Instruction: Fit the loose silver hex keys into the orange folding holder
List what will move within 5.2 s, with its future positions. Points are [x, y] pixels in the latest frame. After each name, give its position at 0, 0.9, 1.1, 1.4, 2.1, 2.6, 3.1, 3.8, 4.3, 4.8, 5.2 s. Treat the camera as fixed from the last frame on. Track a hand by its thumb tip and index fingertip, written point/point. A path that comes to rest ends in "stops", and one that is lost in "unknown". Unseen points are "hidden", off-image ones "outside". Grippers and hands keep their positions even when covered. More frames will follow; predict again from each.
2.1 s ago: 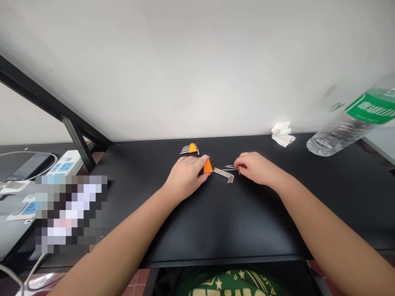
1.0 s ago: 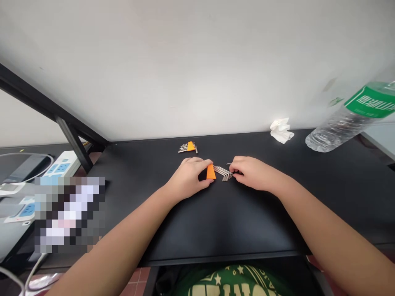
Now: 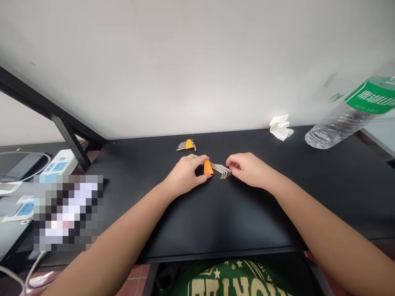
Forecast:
orange hex key holder: [208, 168] [203, 160] [204, 161] [204, 161] [209, 165] [204, 163] [201, 161] [203, 162] [207, 167] [204, 166] [201, 163]
silver hex key: [218, 172] [218, 172] [218, 172] [218, 172] [218, 172] [213, 178] [216, 168] [216, 165] [216, 169] hidden hidden
silver hex key: [217, 173] [217, 173] [217, 173] [217, 173] [217, 173] [217, 173] [217, 173] [217, 173] [217, 173] [217, 173] [214, 184]
left hand: [209, 175]/[211, 161] [205, 168]/[205, 153] [205, 169]/[206, 153] [206, 168]/[206, 152] [210, 172]/[211, 156] [203, 169]/[207, 153] [200, 169]/[204, 153] [205, 170]/[206, 155] [208, 174]/[210, 158] [203, 170]/[208, 156] [201, 170]/[204, 155]
right hand: [233, 168]/[228, 170] [228, 169]/[228, 176] [227, 172]/[228, 178] [226, 177]/[227, 179] [225, 169]/[218, 172] [222, 175]/[222, 177] [230, 173]/[230, 175] [230, 167]/[226, 172] [232, 169]/[227, 176] [217, 176]/[217, 176] [228, 180]/[225, 183]

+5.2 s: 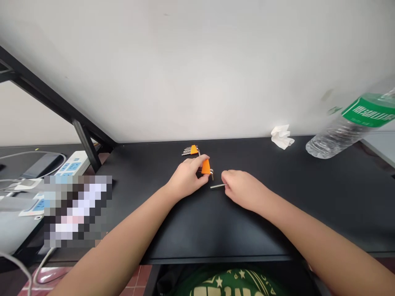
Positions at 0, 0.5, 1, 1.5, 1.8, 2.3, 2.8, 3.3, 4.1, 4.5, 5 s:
orange hex key holder: [206, 167] [206, 170] [209, 172] [210, 171] [211, 173] stops
silver hex key: [218, 187] [218, 169] hidden hidden hidden hidden hidden hidden hidden hidden hidden
silver hex key: [228, 175] [228, 175] [228, 179] [222, 174] [220, 171] [220, 170] [220, 174] hidden hidden hidden hidden
silver hex key: hidden [225, 178] [225, 178] [225, 178] [225, 178] [225, 178] [225, 178] [225, 179] [222, 173] [221, 172] [221, 170]
left hand: [205, 174]/[209, 159] [208, 177]/[211, 163] [210, 177]/[213, 163] [210, 177]/[213, 162] [212, 179]/[216, 164] [213, 179]/[215, 164] [215, 182]/[219, 168] [213, 179]/[216, 164] [215, 182]/[218, 167] stops
right hand: [231, 184]/[228, 187] [229, 170]/[223, 176] [232, 173]/[232, 176] [235, 181]/[234, 184] [231, 173]/[225, 176] [232, 172]/[226, 175] [232, 177]/[224, 183] [234, 178]/[231, 182] [229, 172]/[225, 178] [231, 172]/[229, 180] [233, 172]/[227, 176]

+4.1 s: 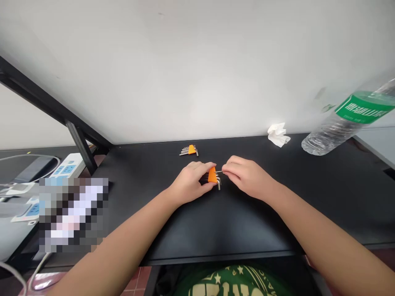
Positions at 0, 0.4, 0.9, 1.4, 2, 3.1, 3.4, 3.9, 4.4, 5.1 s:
orange hex key holder: [212, 175] [211, 175] [212, 173] [212, 175] [212, 175] [212, 174] [212, 174] [217, 182] [213, 175] [214, 176]
silver hex key: hidden hidden [228, 173] [228, 173] [228, 173] [220, 169] [220, 169] [221, 175] hidden hidden
left hand: [213, 181]/[216, 166] [213, 181]/[215, 166] [213, 181]/[215, 166] [214, 181]/[215, 166] [213, 180]/[217, 167] [214, 180]/[215, 166] [214, 180]/[216, 166] [218, 187]/[221, 174] [214, 182]/[215, 163] [214, 183]/[214, 169]
right hand: [227, 171]/[223, 177] [229, 171]/[227, 179] [231, 171]/[225, 175] [232, 172]/[228, 179] [230, 167]/[230, 169] [232, 170]/[224, 174] [232, 171]/[224, 176] [222, 174]/[223, 175] [239, 178]/[239, 181] [229, 171]/[225, 176]

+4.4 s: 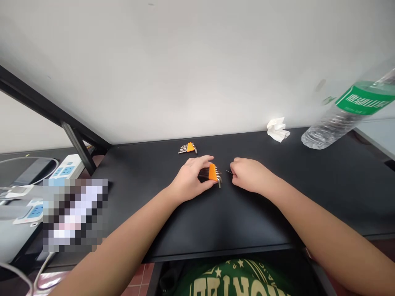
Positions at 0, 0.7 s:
silver hex key: [229, 171] [219, 167]
right hand: [238, 175]/[238, 178] [228, 168]/[224, 173]

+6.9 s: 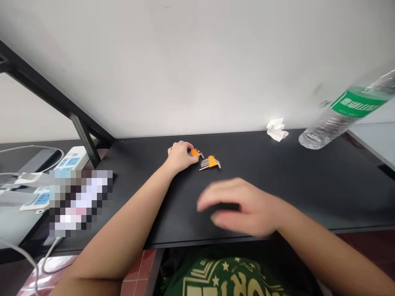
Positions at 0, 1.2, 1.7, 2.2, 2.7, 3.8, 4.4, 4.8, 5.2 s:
orange hex key holder: [195, 154] [214, 163] [213, 162] [206, 160] [207, 160] [208, 162] stops
large silver hex key: hidden hidden [222, 162] [226, 167] stops
silver hex key: hidden hidden [222, 159] [229, 165] [233, 162] stops
silver hex key: hidden hidden [221, 158] [228, 157] [234, 156] [228, 160] [227, 158] [230, 158] hidden
left hand: [199, 158]/[196, 151] [214, 167]/[217, 154] [212, 170]/[213, 162] [206, 166]/[207, 155] [208, 167]/[209, 156] stops
right hand: [212, 221]/[202, 216] [216, 162]/[220, 172] [223, 162]/[225, 166] [231, 160]/[237, 166] [238, 154]/[240, 160] [236, 162]/[237, 163] [236, 163]/[234, 165] [239, 163]/[237, 166] [244, 165]/[243, 166]

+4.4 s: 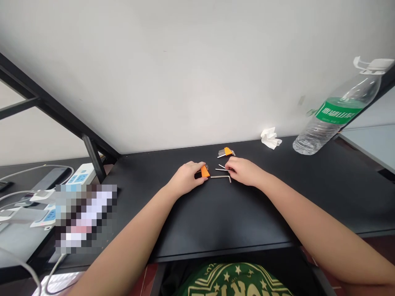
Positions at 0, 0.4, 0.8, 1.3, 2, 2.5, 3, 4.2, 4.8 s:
orange hex key holder: [205, 172] [205, 172] [205, 173] [206, 172] [207, 173] [207, 173] [206, 171] [207, 171] [216, 177]
silver hex key: [222, 170] [222, 170] [228, 172] [232, 170] [227, 169] [220, 172] [224, 174] [219, 178] hidden
silver hex key: [223, 167] [226, 167] hidden hidden hidden hidden [234, 166] hidden hidden
left hand: [206, 178]/[207, 167] [206, 179]/[208, 166] [206, 179]/[208, 166] [207, 179]/[208, 166] [207, 179]/[209, 165] [207, 179]/[209, 165] [206, 178]/[207, 164] [208, 178]/[208, 163] [216, 182]/[219, 172]
right hand: [232, 171]/[230, 174] [234, 171]/[232, 174] [240, 173]/[238, 173] [242, 171]/[240, 173] [232, 175]/[231, 174] [227, 170]/[225, 174] [243, 173]/[240, 175] [225, 179]/[226, 179] [215, 175]/[225, 181]

